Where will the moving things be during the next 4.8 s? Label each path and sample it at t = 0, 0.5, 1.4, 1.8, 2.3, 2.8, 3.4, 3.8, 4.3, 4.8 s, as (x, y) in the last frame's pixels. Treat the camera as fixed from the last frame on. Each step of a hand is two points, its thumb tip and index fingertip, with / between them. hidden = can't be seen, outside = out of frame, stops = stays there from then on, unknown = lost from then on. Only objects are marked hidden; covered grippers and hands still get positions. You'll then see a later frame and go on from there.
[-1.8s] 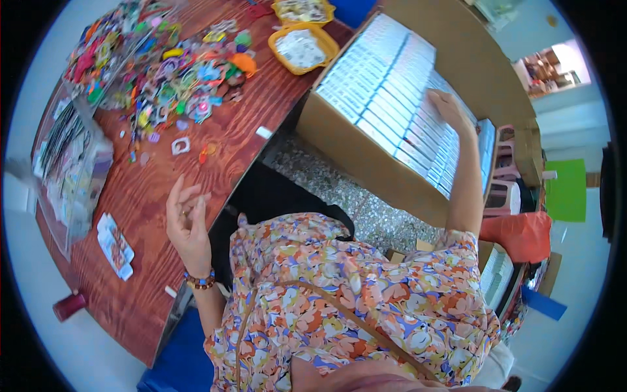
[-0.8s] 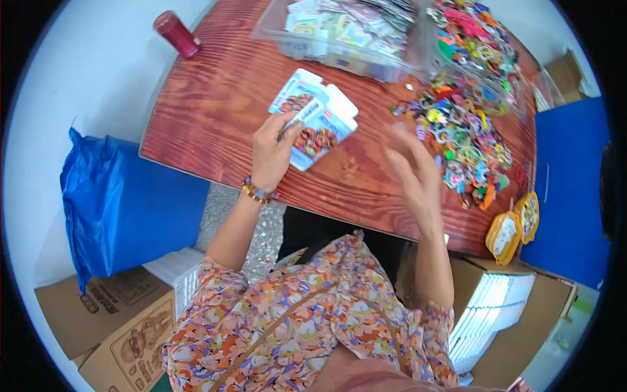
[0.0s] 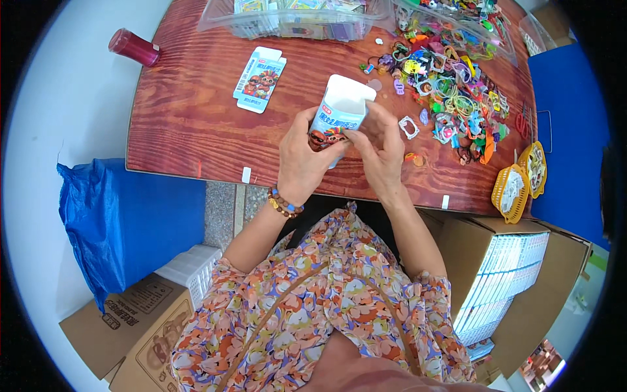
small blue cartoon-printed box: (334, 125) (307, 148) (338, 172) (339, 175) (341, 172) (339, 179) (311, 121) (274, 96) (278, 93) (257, 86)
card packet in clear wrapper: hidden hidden hidden hidden hidden hidden hidden (303, 5) (308, 1) (300, 49)
left hand: (346, 144)/(320, 111) (328, 157)/(313, 115) (338, 176)/(333, 138) (339, 181)/(332, 133) (344, 180)/(346, 140) (342, 186)/(347, 153) (347, 147)/(307, 88) (315, 137)/(279, 94) (309, 133)/(275, 94) (295, 115)/(258, 80)
right hand: (353, 131)/(365, 102) (365, 133)/(360, 121) (364, 144)/(354, 136) (368, 158)/(355, 145) (369, 163)/(360, 141) (368, 167)/(358, 154) (337, 128)/(325, 130) outside (316, 5)/outside (321, 35)/(315, 17)

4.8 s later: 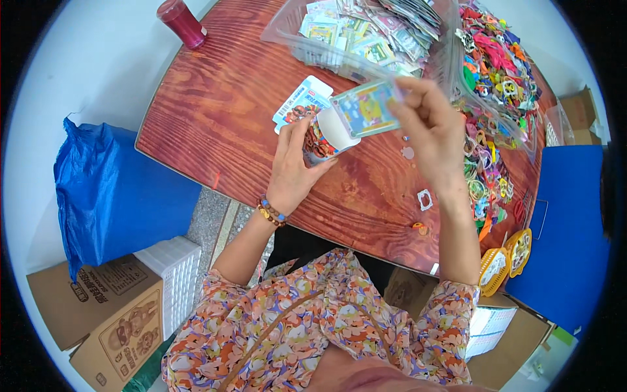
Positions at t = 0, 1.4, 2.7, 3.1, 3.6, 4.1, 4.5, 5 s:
small blue cartoon-printed box: (324, 138) (363, 187) (365, 184) (374, 187) (387, 186) (390, 197) (394, 203) (404, 216)
card packet in clear wrapper: (368, 108) hidden hidden hidden hidden (388, 192) (392, 197) (402, 210)
white square plastic toy frame: (425, 200) (431, 191) (442, 176) stops
small yellow plastic toy: (448, 147) (448, 147) (448, 147) (452, 146) (409, 190) hidden hidden hidden
left hand: (332, 160)/(309, 115) (356, 205)/(357, 161) (357, 203)/(360, 158) (365, 206)/(370, 162) (377, 203)/(384, 162) (380, 218)/(385, 178) (384, 224)/(396, 183) (394, 235)/(408, 197)
right hand: (394, 105)/(394, 82) (429, 193)/(428, 192) (442, 174)/(444, 173) (447, 147)/(451, 143) (414, 191)/(412, 188) (492, 265)/(494, 264) (490, 265)/(489, 270) (501, 269)/(495, 270)

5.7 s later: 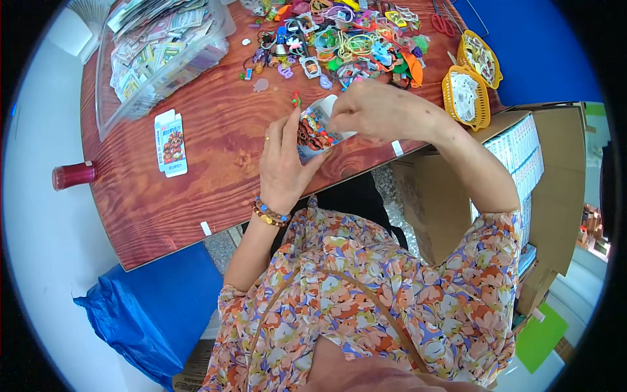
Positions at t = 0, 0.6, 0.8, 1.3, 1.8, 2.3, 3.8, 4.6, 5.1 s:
small blue cartoon-printed box: (318, 129) (278, 139) (283, 136) (286, 139) (291, 138) (290, 136) (287, 138) (377, 150) (373, 164)
cartoon sticker with yellow backing: hidden hidden hidden hidden hidden hidden (480, 57) (393, 81) (372, 119)
sticker strip with yellow backing: hidden hidden hidden hidden hidden hidden hidden (422, 88) (385, 105)
left hand: (322, 152)/(297, 109) (292, 160)/(260, 125) (295, 158)/(264, 122) (297, 162)/(265, 126) (301, 162)/(272, 124) (301, 160)/(270, 122) (298, 161)/(270, 122) (360, 170)/(368, 113) (359, 186)/(363, 130)
right hand: (341, 123)/(345, 128) (473, 72)/(478, 72) (478, 72)/(478, 70) (483, 65)/(485, 65) (487, 57)/(484, 59) (481, 47)/(479, 57) (483, 48)/(483, 53) (407, 72)/(388, 58) (383, 119)/(354, 109)

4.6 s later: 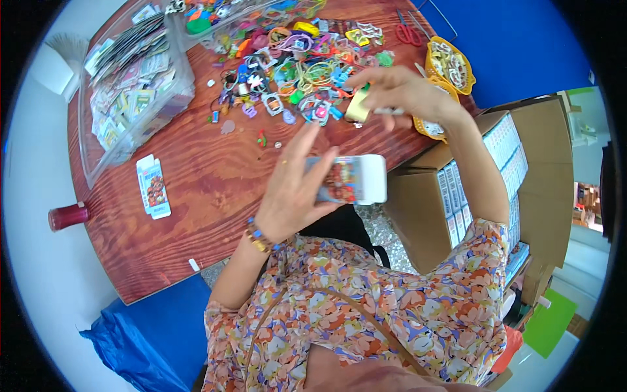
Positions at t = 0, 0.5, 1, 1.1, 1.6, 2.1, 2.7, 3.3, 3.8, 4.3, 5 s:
small blue cartoon-printed box: (345, 180) (344, 193) (334, 189) (333, 187) (336, 192) (281, 185) (299, 158) (286, 157) (299, 152) (265, 164) (277, 167)
card packet in clear wrapper: hidden hidden (331, 189) (330, 188) (339, 191) hidden hidden hidden hidden (265, 159) hidden
cartoon sticker with yellow backing: (358, 108) (339, 149) (331, 154) (330, 155) (326, 163) (298, 156) (332, 113) (312, 146) (302, 137) hidden hidden
sticker strip with yellow backing: (388, 111) (350, 134) (350, 145) (350, 143) (347, 138) (344, 132) (374, 91) hidden hidden (447, 51) (462, 64)
left hand: (332, 200)/(332, 146) (333, 215)/(329, 163) (330, 228)/(325, 166) (328, 228)/(325, 166) (328, 227)/(325, 169) (292, 222)/(280, 163) (305, 185)/(277, 142) (297, 177)/(266, 139) (305, 172)/(279, 133) (279, 183)/(246, 151) (288, 187)/(259, 151)
right hand: (370, 97)/(352, 84) (349, 149)/(320, 141) (352, 153)/(352, 158) (352, 153)/(356, 161) (338, 162)/(350, 158) (330, 129)/(329, 136) (348, 101)/(349, 105) (319, 124)/(320, 121) (313, 136)/(312, 134) (448, 47)/(451, 42) (464, 60)/(461, 60)

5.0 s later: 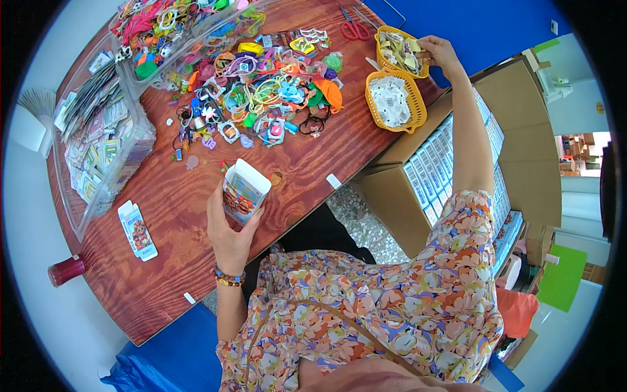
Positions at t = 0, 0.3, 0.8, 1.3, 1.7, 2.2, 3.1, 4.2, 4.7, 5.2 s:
small blue cartoon-printed box: (244, 193) (243, 194) (234, 194) (225, 193) (199, 216) (204, 231) (208, 233) (221, 206) (234, 233) (239, 243)
card packet in clear wrapper: hidden hidden hidden hidden (196, 217) (198, 231) (200, 231) hidden hidden hidden
sticker strip with yellow backing: (415, 47) (391, 45) (408, 45) hidden hidden hidden hidden hidden hidden hidden
small orange plastic toy: (264, 185) (264, 185) (264, 185) (264, 185) (264, 185) (266, 185) (270, 185) (267, 170) stops
right hand: (416, 42)/(414, 43) (392, 52)/(394, 47) (408, 45)/(411, 47) (366, 31)/(364, 26) (190, 185)/(174, 182) (233, 249)/(216, 249) (277, 188)/(268, 179) (236, 214)/(228, 190) (244, 221)/(229, 210) (235, 222)/(229, 217)

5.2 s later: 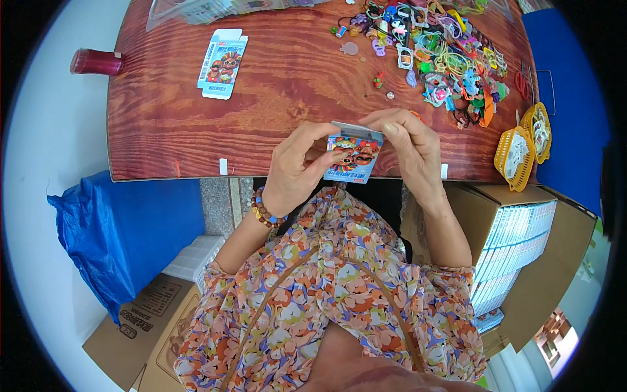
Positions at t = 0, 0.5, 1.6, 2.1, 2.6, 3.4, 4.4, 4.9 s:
small blue cartoon-printed box: (353, 154) (355, 164) (363, 177) (377, 187) (370, 188) (359, 165) (513, 274) (520, 270)
left hand: (336, 155)/(337, 130) (342, 163)/(334, 130) (351, 170)/(362, 143) (368, 174)/(388, 144) (365, 169)/(392, 149) (352, 148)/(360, 128) (380, 140)/(385, 89) (304, 89)/(303, 60)
right hand: (375, 133)/(370, 123) (376, 145)/(366, 135) (391, 176)/(386, 156) (408, 187)/(399, 173) (394, 188)/(394, 181) (383, 170)/(384, 149) (515, 277)/(518, 272) (520, 270)/(521, 269)

